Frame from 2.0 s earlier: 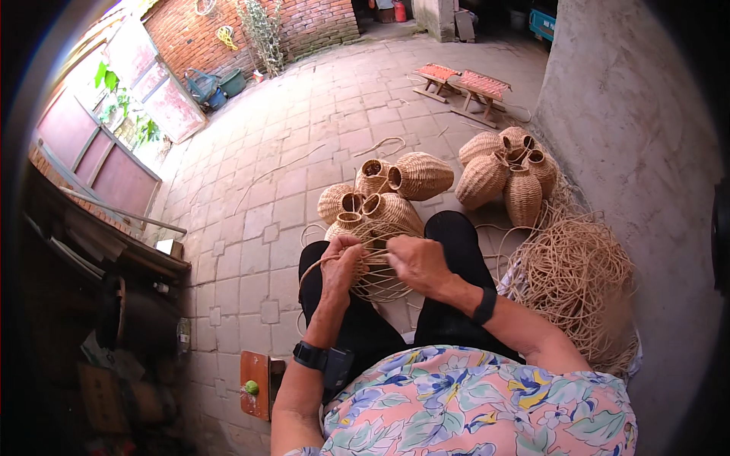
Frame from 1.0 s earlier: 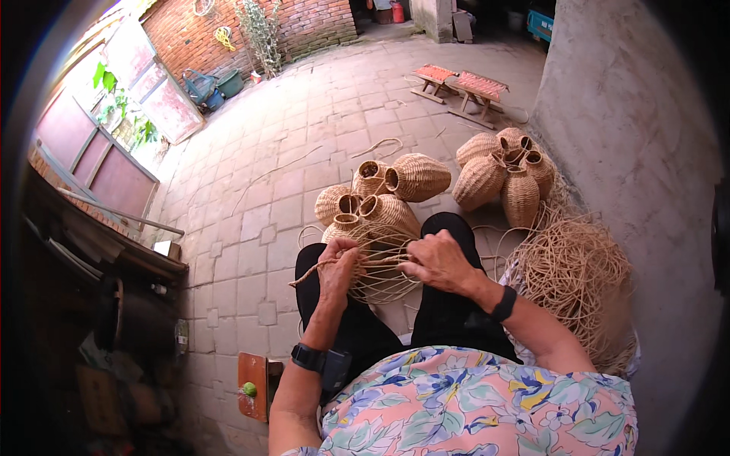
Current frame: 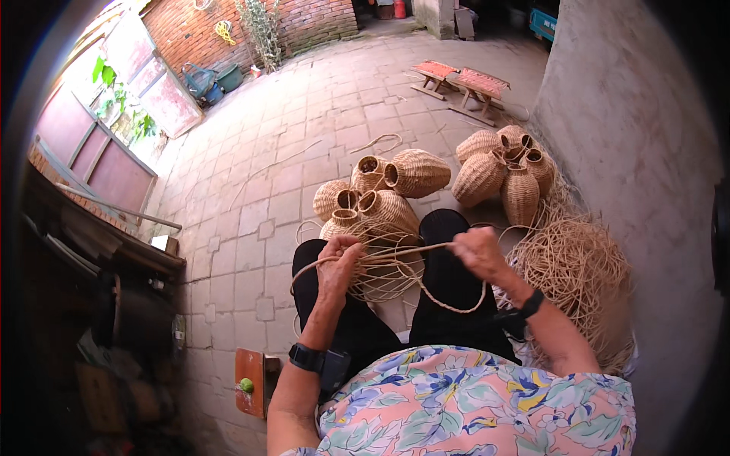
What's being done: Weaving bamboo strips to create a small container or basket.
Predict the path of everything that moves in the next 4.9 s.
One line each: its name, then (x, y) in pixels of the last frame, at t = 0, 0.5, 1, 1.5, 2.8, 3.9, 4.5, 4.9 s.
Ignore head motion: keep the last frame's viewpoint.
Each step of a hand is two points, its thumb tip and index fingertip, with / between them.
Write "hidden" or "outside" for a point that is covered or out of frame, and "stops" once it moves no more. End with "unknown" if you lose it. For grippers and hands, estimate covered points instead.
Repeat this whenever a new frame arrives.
long twisted weaving strand: (416, 250) (390, 261) (441, 256) (401, 263) (403, 269) (455, 302) (414, 297) (403, 276)
left hand: (357, 246)/(356, 242) (359, 248)/(357, 241) (367, 246)/(364, 239) (367, 250)/(364, 243) (384, 255)/(388, 252) (373, 263)/(373, 245) (378, 281)/(386, 277) (381, 277)/(384, 266)
right hand: (452, 247)/(461, 253) (416, 265)/(419, 256) (562, 243)/(564, 248) (426, 267)/(427, 268) (406, 279)/(414, 276) (507, 251)/(508, 253) (437, 304)/(431, 300) (417, 284)/(422, 290)

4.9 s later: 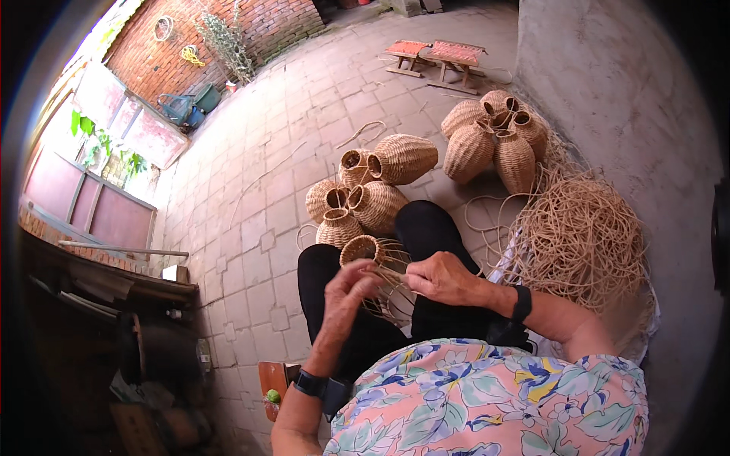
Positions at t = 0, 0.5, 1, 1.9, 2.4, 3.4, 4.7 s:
unfinished woven basket with open ribs: (376, 274) (375, 275) (376, 274) (362, 270) stops
long twisted weaving strand: (394, 274) (395, 272) (393, 270) (376, 261) (378, 223) (362, 254) (366, 260)
left hand: (370, 279)/(373, 266) (361, 257)/(364, 250) (379, 264)/(374, 261) (360, 244)/(361, 240) (365, 251)/(367, 241) (326, 252)/(327, 246) (348, 265)/(347, 252)
right hand: (408, 280)/(416, 285) (411, 279)/(419, 287) (406, 278)/(413, 282) (375, 269)/(384, 265) (364, 243)/(356, 238) (386, 249)/(367, 236) (384, 249)/(363, 240)

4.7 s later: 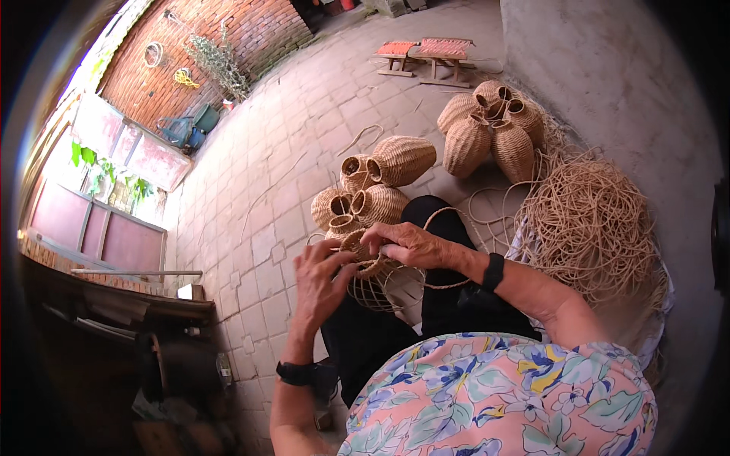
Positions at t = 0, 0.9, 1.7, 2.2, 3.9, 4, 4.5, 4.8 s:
long twisted weaving strand: (371, 262) (342, 257) (284, 236) (300, 172) (356, 225) (355, 226) (375, 256) (378, 252)
left hand: (353, 269)/(352, 256) (341, 285)/(337, 276) (379, 273)/(372, 258) (368, 249)/(365, 243) (369, 247)/(363, 243) (367, 246)/(361, 243) (351, 248)/(361, 242) (358, 247)/(362, 242)
right hand: (387, 250)/(366, 243) (369, 259)/(375, 250) (311, 237)/(319, 241) (332, 177)/(332, 182) (386, 253)/(384, 245) (390, 255)/(388, 246) (383, 261)/(389, 256) (384, 258)/(392, 254)

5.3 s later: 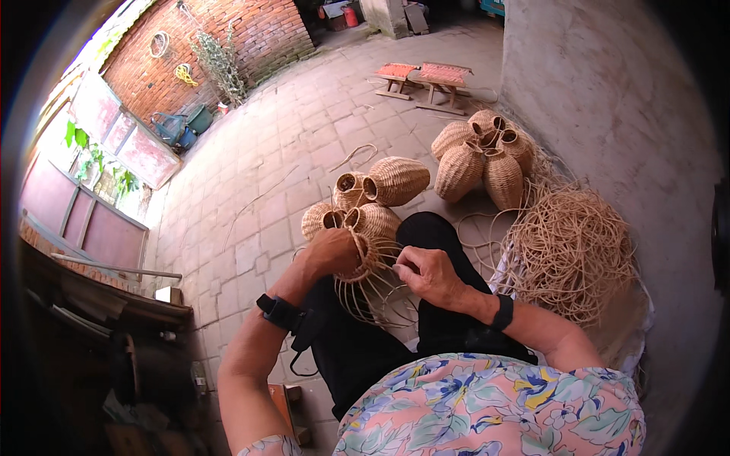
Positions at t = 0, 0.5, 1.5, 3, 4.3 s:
long twisted weaving strand: (386, 266) (369, 253) (364, 250) (413, 270) (381, 269)
left hand: (352, 259)/(353, 254) (350, 263)/(359, 246) (368, 257)/(372, 240) (369, 281)/(362, 266) (355, 265)/(349, 255)
right hand: (397, 269)/(402, 267) (392, 279)/(383, 271) (384, 274)/(383, 270) (439, 255)/(436, 252) (398, 272)/(411, 261)

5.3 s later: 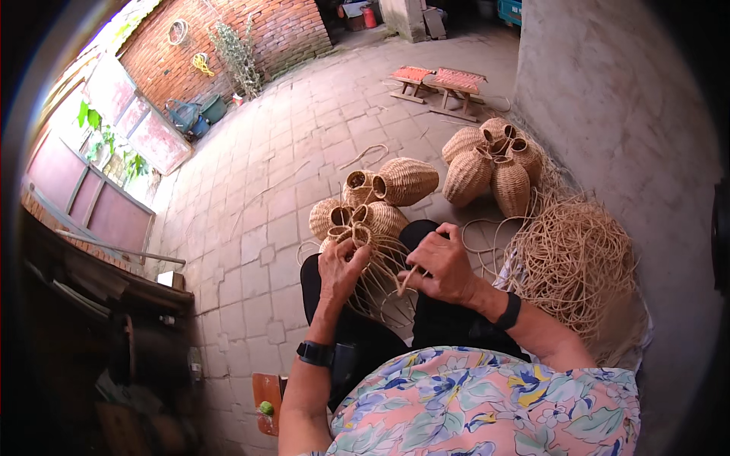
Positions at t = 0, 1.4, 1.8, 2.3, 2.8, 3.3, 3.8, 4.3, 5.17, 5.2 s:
long twisted weaving strand: (405, 282) (403, 269) (377, 243) (427, 259) (413, 269) (448, 275) (402, 277) (435, 264) (411, 289) (411, 289)
left hand: (366, 250)/(360, 248) (380, 259)/(372, 250) (335, 240)/(331, 231) (343, 250)/(339, 244) (354, 258)/(347, 248) (343, 255)/(340, 256) (344, 254)/(342, 254) (351, 254)/(351, 254) (353, 265)/(349, 260) (353, 266)/(350, 260)
right hand: (406, 279)/(413, 263) (413, 283)/(420, 275) (407, 253)/(411, 247) (475, 245)/(474, 234) (438, 270)/(445, 269) (558, 272)/(562, 271) (425, 286)/(430, 280) (541, 269)/(545, 270) (426, 274)/(429, 261) (422, 272)/(426, 258)

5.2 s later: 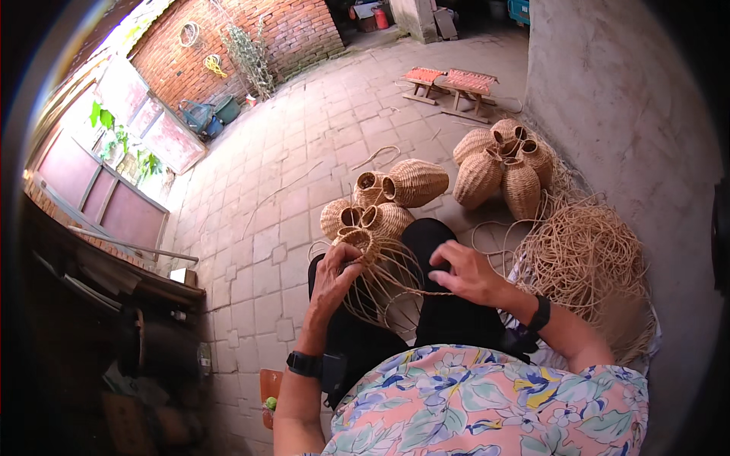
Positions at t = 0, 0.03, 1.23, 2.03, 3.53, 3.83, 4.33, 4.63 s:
long twisted weaving strand: (416, 291) (416, 291) (419, 281) (408, 293) (394, 278) (392, 268) (392, 258) (382, 251)
left hand: (360, 265)/(357, 261) (360, 266)/(357, 261) (375, 258)/(373, 250) (361, 256)/(361, 253) (363, 260)/(366, 255) (363, 258)/(366, 255) (371, 254)/(367, 254) (370, 259)/(371, 254)
right hand: (431, 276)/(435, 264) (428, 274)/(431, 260) (387, 250)/(382, 244) (415, 292)/(425, 275) (403, 287)/(405, 287) (402, 276)/(401, 275) (406, 256)/(409, 249) (388, 245)/(387, 247)

